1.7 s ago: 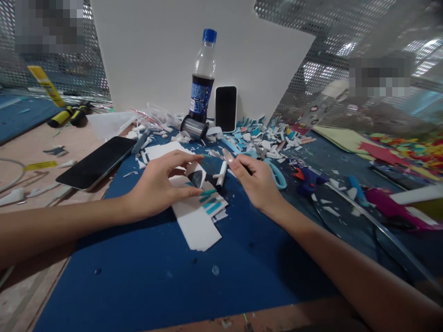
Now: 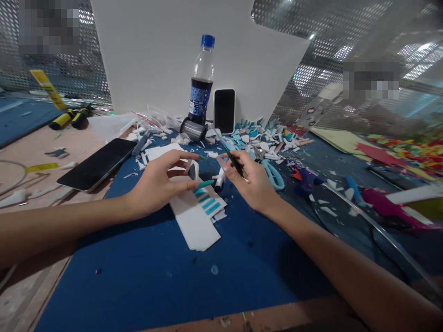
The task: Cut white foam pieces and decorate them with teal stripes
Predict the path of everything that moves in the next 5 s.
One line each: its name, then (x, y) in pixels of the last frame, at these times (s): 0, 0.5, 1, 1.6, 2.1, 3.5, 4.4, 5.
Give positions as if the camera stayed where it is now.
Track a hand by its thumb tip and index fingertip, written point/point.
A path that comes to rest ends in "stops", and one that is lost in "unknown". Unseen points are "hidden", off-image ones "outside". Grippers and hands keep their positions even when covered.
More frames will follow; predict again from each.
dark craft knife: (235, 162) (216, 181) (214, 181) (213, 182) (213, 182) (213, 183) (225, 166) (232, 157)
left hand: (201, 181)/(199, 160) (201, 187)/(202, 164) (202, 189)/(206, 164) (200, 190)/(209, 165) (202, 192)/(209, 163) (203, 192)/(206, 163) (197, 186)/(206, 160) (196, 184)/(206, 158)
right hand: (221, 166)/(224, 159) (218, 173)/(224, 190) (217, 174)/(222, 188) (217, 174)/(222, 187) (215, 174)/(219, 187) (214, 172)/(219, 187) (224, 160)/(227, 172) (212, 173)/(232, 169)

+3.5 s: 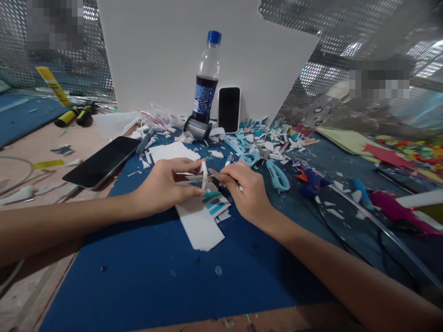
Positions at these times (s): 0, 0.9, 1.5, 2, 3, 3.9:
dark craft knife: (217, 183) (230, 166) (237, 157) (245, 151) (246, 166) (223, 187)
left hand: (208, 192)/(211, 163) (201, 186)/(211, 160) (200, 184)/(210, 157) (203, 187)/(212, 161) (206, 188)/(210, 160) (210, 192)/(208, 162)
right hand: (219, 172)/(223, 188) (229, 160)/(232, 172) (216, 173)/(237, 169) (224, 173)/(241, 159) (233, 162)/(240, 172) (221, 175)/(234, 191)

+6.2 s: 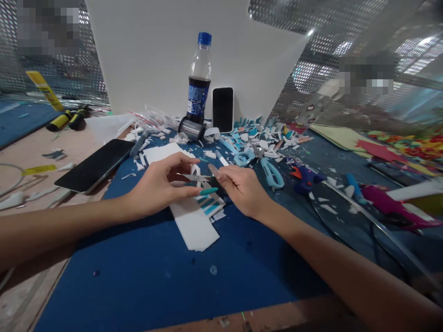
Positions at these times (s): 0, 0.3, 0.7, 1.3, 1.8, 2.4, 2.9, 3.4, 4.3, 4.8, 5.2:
small white foam piece: (196, 176) (195, 177) (195, 176) (196, 177) (195, 178) (198, 186) (197, 173) (199, 176) (200, 184) (199, 180) (198, 178)
dark craft knife: (217, 186) (217, 187) (217, 187) (217, 188) (215, 188) (215, 189) (213, 177) (216, 181) (216, 188) stops
left hand: (202, 190)/(200, 166) (203, 192)/(200, 167) (202, 192)/(200, 167) (201, 195)/(201, 167) (202, 196)/(201, 169) (204, 201)/(207, 181) (196, 189)/(200, 164) (199, 192)/(200, 168) (196, 195)/(203, 179) (202, 196)/(205, 166) (200, 190)/(203, 164)
right hand: (214, 173)/(224, 189) (214, 174)/(225, 190) (213, 173)/(224, 189) (213, 175)/(225, 190) (214, 175)/(224, 190) (210, 178)/(218, 191) (223, 168)/(234, 187) (219, 172)/(230, 188) (214, 178)/(222, 193) stops

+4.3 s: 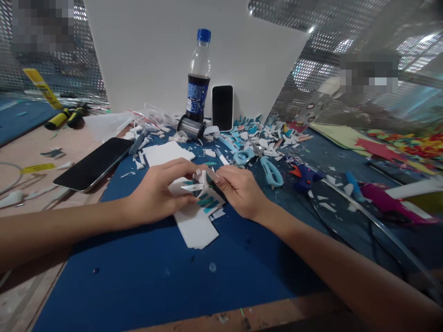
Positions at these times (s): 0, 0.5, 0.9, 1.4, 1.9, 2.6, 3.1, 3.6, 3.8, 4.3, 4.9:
small white foam piece: (199, 183) (199, 178) (197, 176) (197, 176) (198, 183) (198, 181) (197, 179) (198, 174) (198, 173) (196, 171) (198, 177)
dark craft knife: (215, 186) (215, 186) (215, 186) (215, 185) (212, 185) (213, 185) (211, 183) (209, 181) (209, 180) (210, 179) (209, 183)
left hand: (196, 194)/(202, 177) (201, 194)/(204, 164) (199, 188)/(202, 162) (199, 188)/(203, 163) (200, 193)/(201, 176) (193, 189)/(206, 171) (200, 191)/(204, 163) (196, 183)/(196, 173) (194, 183)/(192, 173) (193, 181)/(188, 173) (193, 186)/(190, 180)

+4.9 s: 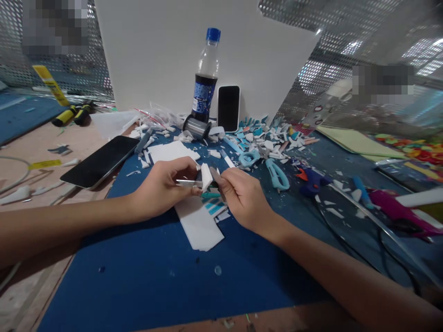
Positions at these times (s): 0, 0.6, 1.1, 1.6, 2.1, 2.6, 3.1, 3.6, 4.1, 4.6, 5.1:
dark craft knife: (215, 185) (218, 181) (218, 184) (221, 184) (221, 186) (223, 185) (221, 181) (222, 181) (224, 188) stops
left hand: (200, 188)/(197, 182) (200, 183)/(198, 176) (202, 187)/(199, 181) (202, 186)/(201, 176) (202, 189)/(202, 182) (201, 188)/(203, 178) (201, 187)/(203, 176) (199, 185)/(199, 177) (203, 191)/(199, 188) (202, 190)/(196, 185) (204, 188)/(200, 172)
right hand: (218, 177)/(227, 195) (222, 172)/(230, 194) (220, 175)/(230, 196) (222, 172)/(231, 195) (224, 172)/(234, 196) (225, 169)/(232, 194) (223, 170)/(233, 193) (226, 170)/(232, 193) (222, 170)/(231, 194) (226, 166)/(234, 192) (239, 156)/(236, 179)

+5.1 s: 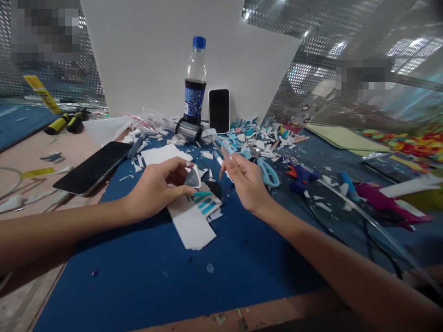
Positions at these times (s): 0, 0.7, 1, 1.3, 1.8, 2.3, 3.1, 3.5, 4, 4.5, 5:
left hand: (195, 188)/(191, 173) (196, 188)/(194, 160) (195, 187)/(192, 171) (193, 184)/(194, 169) (192, 183)/(199, 164) (195, 187)/(194, 171) (187, 188)/(185, 181) (187, 188)/(183, 181) unknown
right hand: (226, 156)/(226, 178) (211, 174)/(218, 193) (211, 173)/(218, 192) (212, 172)/(219, 191) (211, 173)/(217, 191) (210, 175)/(221, 191) (211, 177)/(221, 192) (211, 177)/(221, 191) (208, 178)/(216, 191) (210, 178)/(218, 192) (212, 176)/(220, 191)

